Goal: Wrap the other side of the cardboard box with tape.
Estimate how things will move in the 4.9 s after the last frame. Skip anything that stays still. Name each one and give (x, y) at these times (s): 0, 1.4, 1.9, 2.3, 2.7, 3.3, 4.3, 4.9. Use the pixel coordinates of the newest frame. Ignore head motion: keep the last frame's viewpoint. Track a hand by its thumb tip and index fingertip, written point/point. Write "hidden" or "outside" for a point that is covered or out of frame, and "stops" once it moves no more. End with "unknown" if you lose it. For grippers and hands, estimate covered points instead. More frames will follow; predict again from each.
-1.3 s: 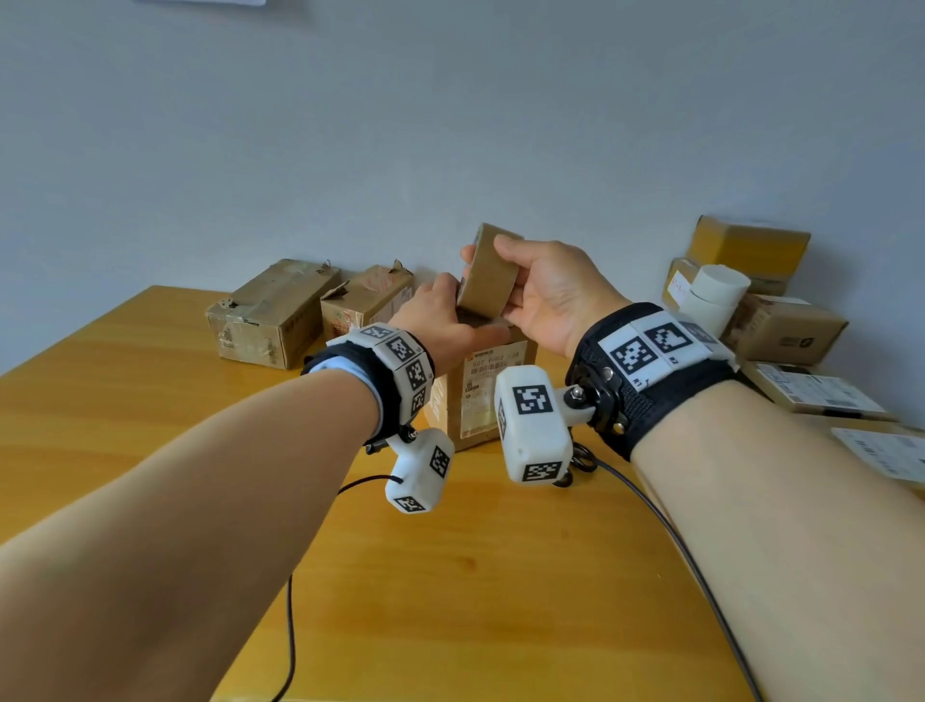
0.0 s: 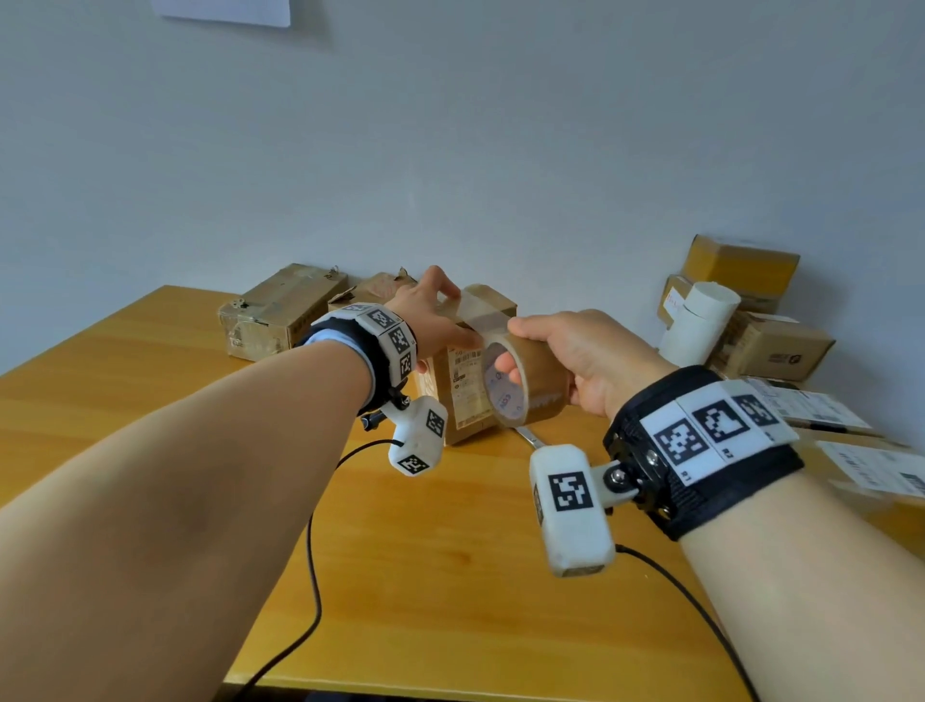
cardboard box with white shipping label: (465, 369) (493, 367) (495, 359) (465, 428) (455, 457) (455, 469) (462, 457) (454, 435)
brown packing tape roll: (523, 376) (501, 439) (497, 427) (497, 369) (459, 385) (486, 398) (488, 389) (493, 393)
left hand: (476, 340)/(455, 299) (510, 353)/(479, 307) (522, 331)/(484, 312) (477, 318)/(426, 342) (422, 372)/(421, 388) (460, 438)/(433, 360) (490, 455)/(459, 380) (475, 436)/(468, 388)
right hand: (510, 321)/(503, 345) (479, 377)/(491, 411) (475, 361)/(488, 402) (486, 308)/(481, 345) (454, 339)/(449, 370) (471, 341)/(474, 369) (471, 395)/(482, 382) (480, 379)/(486, 377)

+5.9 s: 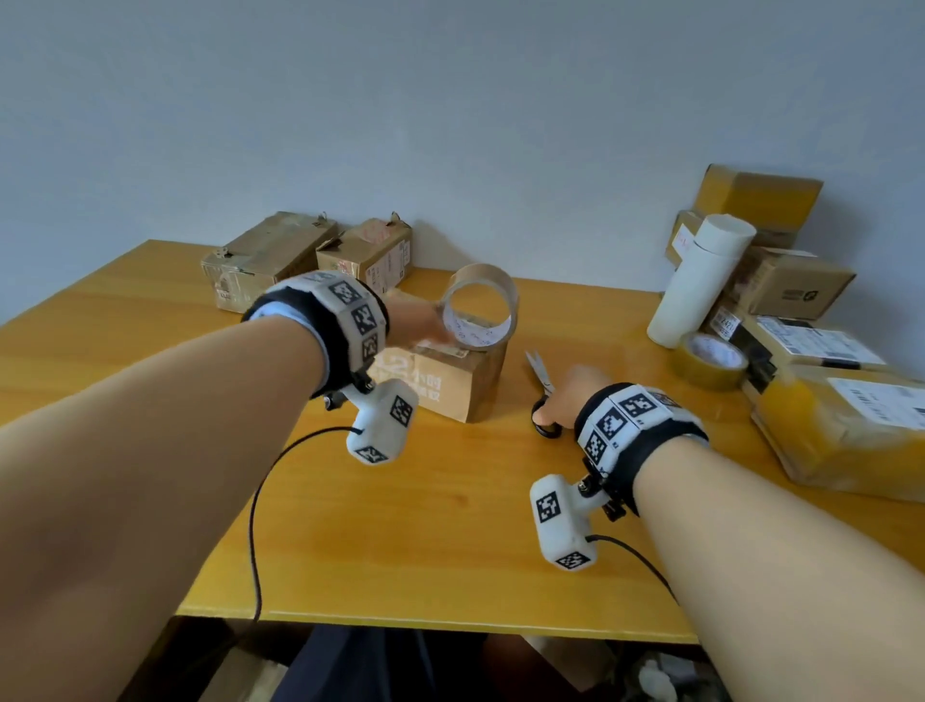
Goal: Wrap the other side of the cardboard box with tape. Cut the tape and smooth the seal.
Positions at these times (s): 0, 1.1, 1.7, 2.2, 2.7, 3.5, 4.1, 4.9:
brown packing tape roll: (480, 305) (480, 305) (461, 300) (456, 296) (453, 293) (457, 290) (454, 294) (449, 292)
black-handled scissors: (545, 394) (515, 304) (525, 301) (522, 303) (528, 386) (505, 381) (480, 381) (490, 376)
left hand: (445, 349)/(434, 322) (433, 345)/(405, 327) (440, 332)/(439, 313) (436, 322)/(440, 312) (440, 312)/(435, 309) (449, 310)/(437, 315) (444, 315)/(438, 311) (439, 319)/(431, 317)
right hand: (543, 413)/(551, 399) (509, 327)/(510, 312) (516, 322)/(511, 317) (512, 327)/(505, 320) (483, 389)/(527, 390) (499, 392)/(539, 386) (494, 376)/(519, 384) (490, 382)/(521, 370)

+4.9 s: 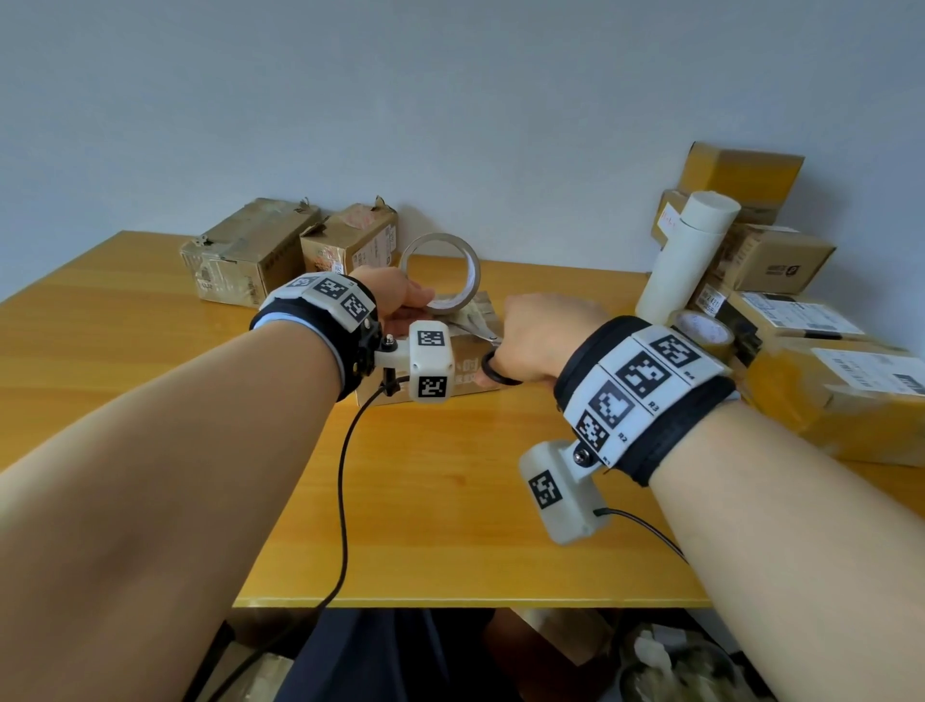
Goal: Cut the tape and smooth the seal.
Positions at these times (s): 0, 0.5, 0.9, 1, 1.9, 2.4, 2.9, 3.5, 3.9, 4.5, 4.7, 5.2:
cardboard box with white shipping label: (457, 350) (457, 350) (457, 350) (457, 350) (457, 350) (457, 350) (457, 350) (457, 350) (457, 350) (457, 350) (457, 350) (387, 327)
brown packing tape roll: (439, 274) (439, 273) (423, 258) (420, 252) (455, 237) (452, 241) (466, 239) (497, 249) (487, 223) (571, 266) (580, 354) (611, 354)
black-handled scissors: (491, 347) (473, 340) (534, 323) (547, 343) (543, 392) (525, 405) stops
left hand: (430, 301)/(422, 299) (429, 301)/(421, 295) (421, 290)/(421, 297) (421, 284)/(424, 296) (452, 258)/(449, 265) (449, 257)/(449, 270) (461, 256)/(465, 273) (505, 275)/(493, 273) (490, 267)/(476, 266) (438, 266)/(452, 249) (402, 300)/(382, 274) (402, 323)/(384, 275)
right hand: (485, 363)/(516, 350) (482, 346)/(492, 325) (517, 349)/(567, 297) (532, 374)/(576, 332) (546, 403)/(558, 392) (518, 285)/(520, 286) (499, 249)/(497, 237) (538, 243)/(525, 242) (522, 263)/(527, 259) (564, 257)/(560, 270) (586, 350)/(590, 367) (440, 277)/(468, 297)

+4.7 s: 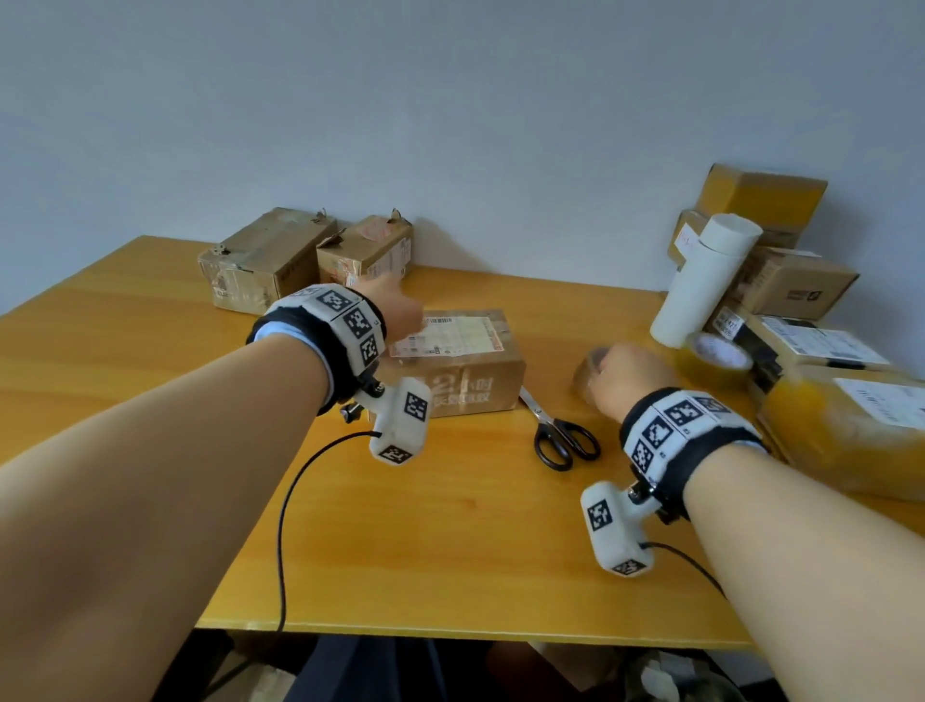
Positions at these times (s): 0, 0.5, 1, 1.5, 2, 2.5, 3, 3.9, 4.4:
cardboard box with white shipping label: (452, 360) (436, 366) (433, 366) (446, 368) (454, 367) (456, 334) (434, 315) (430, 341) (427, 341)
left hand: (417, 316)/(397, 289) (416, 339)/(400, 290) (406, 307)/(398, 336) (406, 305)/(392, 333) (402, 304)/(390, 335) (435, 270)/(415, 299) (381, 271)/(388, 303) (454, 347)/(396, 212) (432, 330)/(415, 194)
right hand: (602, 372)/(606, 390) (456, 294)/(482, 313) (456, 311)/(471, 310) (455, 297)/(489, 330) (496, 292)/(511, 337) (519, 262)/(519, 314) (496, 219)/(460, 284) (440, 235)/(448, 249) (442, 208)/(437, 243)

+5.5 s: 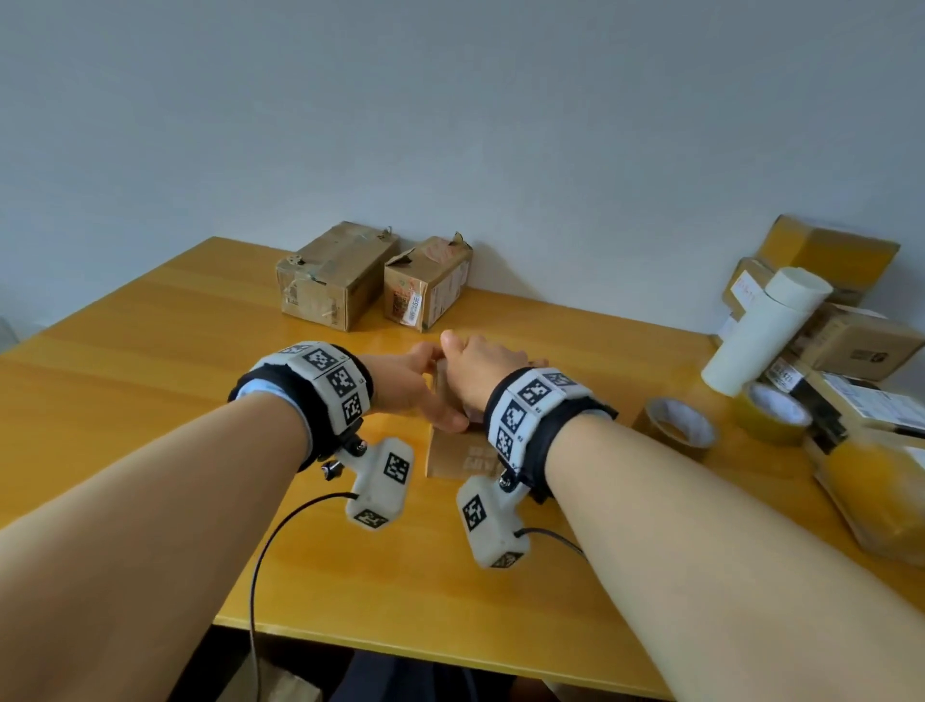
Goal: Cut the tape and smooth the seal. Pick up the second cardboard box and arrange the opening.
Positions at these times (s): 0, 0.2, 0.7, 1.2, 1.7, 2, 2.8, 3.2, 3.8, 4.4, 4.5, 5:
cardboard box with white shipping label: (470, 431) (469, 439) (487, 425) (511, 433) (534, 434) (529, 430) (528, 352) (545, 336) (572, 294) stops
small cardboard box with torn flaps: (428, 281) (428, 281) (428, 281) (428, 281) (428, 281) (428, 281) (428, 281) (428, 281) (428, 281) (428, 281) (438, 267) (455, 289)
left hand: (474, 437)/(452, 359) (469, 440)/(449, 365) (452, 435)/(455, 371) (514, 466)/(505, 334) (540, 482)/(533, 359) (524, 468)/(536, 360) (534, 395)/(530, 301) (552, 355)/(573, 291) (507, 330)/(513, 294) (452, 285)/(410, 226) (444, 292)/(400, 249) (439, 310)/(437, 252)
right hand: (447, 353)/(460, 352) (446, 379)/(443, 359) (466, 343)/(488, 374) (513, 390)/(510, 373) (549, 363)/(545, 369) (556, 353)/(549, 385) (580, 259)/(548, 317) (557, 314)/(568, 345) (561, 313)/(559, 314) (537, 321)/(533, 321) (530, 325)/(525, 325) (513, 325)/(528, 279)

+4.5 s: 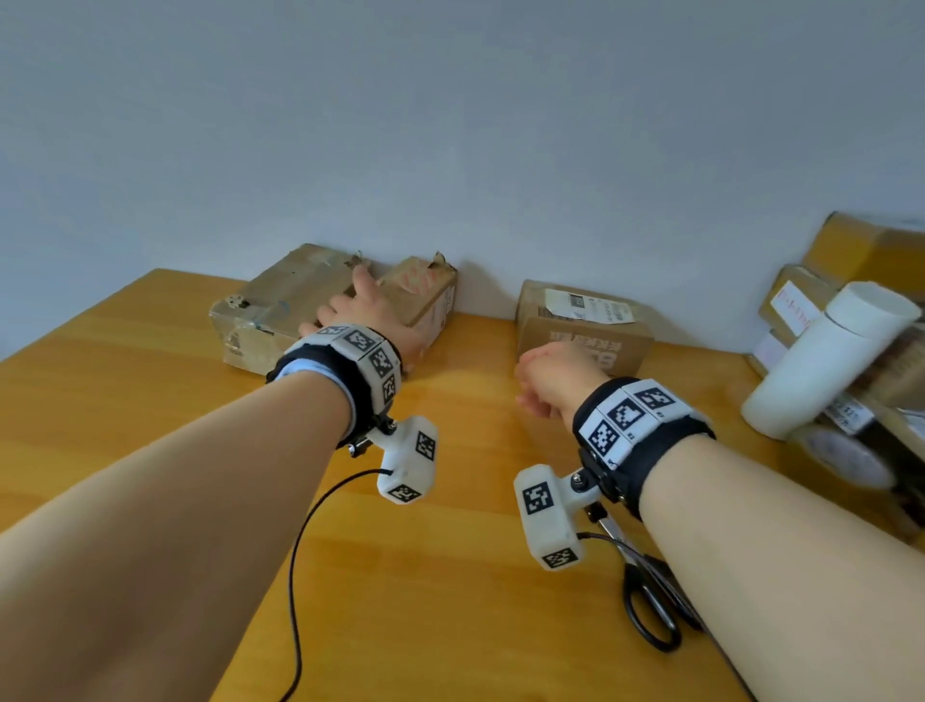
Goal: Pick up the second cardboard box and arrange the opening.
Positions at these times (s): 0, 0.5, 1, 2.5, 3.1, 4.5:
small cardboard box with torn flaps: (415, 300) (436, 328) (477, 401) (493, 392) stops
left hand: (419, 336)/(363, 284) (411, 366)/(407, 288) (433, 374)/(462, 362) (477, 391)/(477, 370) (474, 362)/(487, 366) (520, 394)/(500, 377)
right hand: (530, 369)/(524, 367) (509, 376)/(524, 313) (485, 345)/(482, 330) (505, 386)/(507, 361) (504, 389)/(502, 368) (515, 371)/(504, 358)

